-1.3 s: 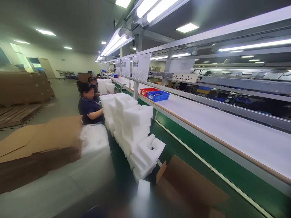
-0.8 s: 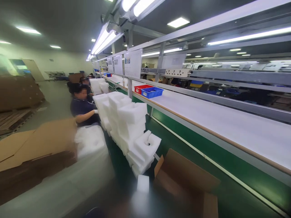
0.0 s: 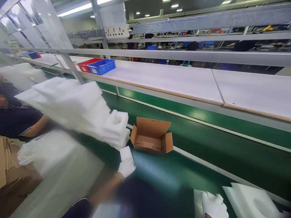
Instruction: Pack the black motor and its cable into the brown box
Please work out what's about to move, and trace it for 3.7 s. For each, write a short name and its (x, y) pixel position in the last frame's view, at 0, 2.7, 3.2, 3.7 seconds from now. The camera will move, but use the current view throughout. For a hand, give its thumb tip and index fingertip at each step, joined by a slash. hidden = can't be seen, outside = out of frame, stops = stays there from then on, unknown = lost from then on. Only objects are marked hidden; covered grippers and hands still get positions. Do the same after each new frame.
black motor: hidden (284, 168) (262, 161) (226, 143)
right hand: (206, 196)/(213, 193) outside (261, 165)/(272, 168) (236, 146)/(235, 143)

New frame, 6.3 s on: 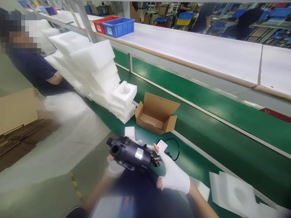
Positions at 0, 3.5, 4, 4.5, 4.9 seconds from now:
black motor: (131, 154) (131, 158) (131, 141) (132, 133) hidden
bundled black cable with red plug: (163, 156) (163, 156) (163, 156) (163, 156) (156, 156)
white slotted foam end cap: (130, 134) (114, 157) (124, 139) (126, 130) (129, 127)
white foam end cap: (200, 190) (146, 171) (137, 145) (139, 136) (140, 139)
left hand: (109, 157)/(125, 137) (112, 160)/(109, 142) (123, 140)/(121, 133) (124, 132)/(125, 130) (135, 147)/(143, 134)
right hand: (152, 180)/(154, 144) (156, 168)/(145, 159) (141, 141)/(141, 139) (145, 136)/(143, 136) (143, 152)/(138, 150)

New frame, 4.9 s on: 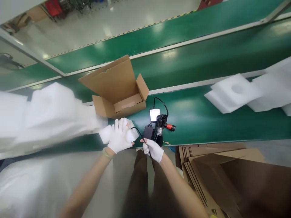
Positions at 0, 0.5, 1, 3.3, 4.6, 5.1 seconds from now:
black motor: hidden hidden hidden (119, 102) hidden (127, 100)
bundled black cable with red plug: (159, 128) (156, 129) (158, 130) (150, 123) stops
white slotted foam end cap: (107, 134) (111, 134) (110, 135) (109, 102) (118, 102) (113, 101)
white foam end cap: (130, 132) (132, 130) (132, 130) (126, 93) (136, 96) (135, 95)
left hand: (133, 144)/(128, 124) (134, 135)/(126, 123) (134, 135)/(126, 123) (105, 105)/(106, 100) (131, 102)/(131, 102) (128, 106)/(126, 98)
right hand: (143, 141)/(140, 142) (130, 144)/(128, 147) (136, 140)/(137, 138) (134, 95)/(127, 86) (135, 92)/(135, 90) (139, 101)/(129, 96)

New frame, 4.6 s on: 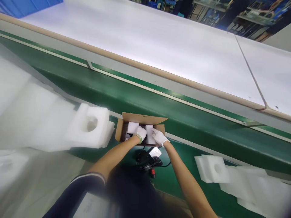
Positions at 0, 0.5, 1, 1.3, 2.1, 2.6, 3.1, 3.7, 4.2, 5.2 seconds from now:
bundled black cable with red plug: (152, 163) (152, 163) (152, 163) (152, 163) (152, 163) (152, 163) (151, 163) (151, 176) (162, 195) (151, 185)
right hand: (153, 134)/(151, 129) (151, 142)/(145, 131) (148, 143)/(146, 135) (150, 151)/(149, 146) (161, 141)/(163, 138) unknown

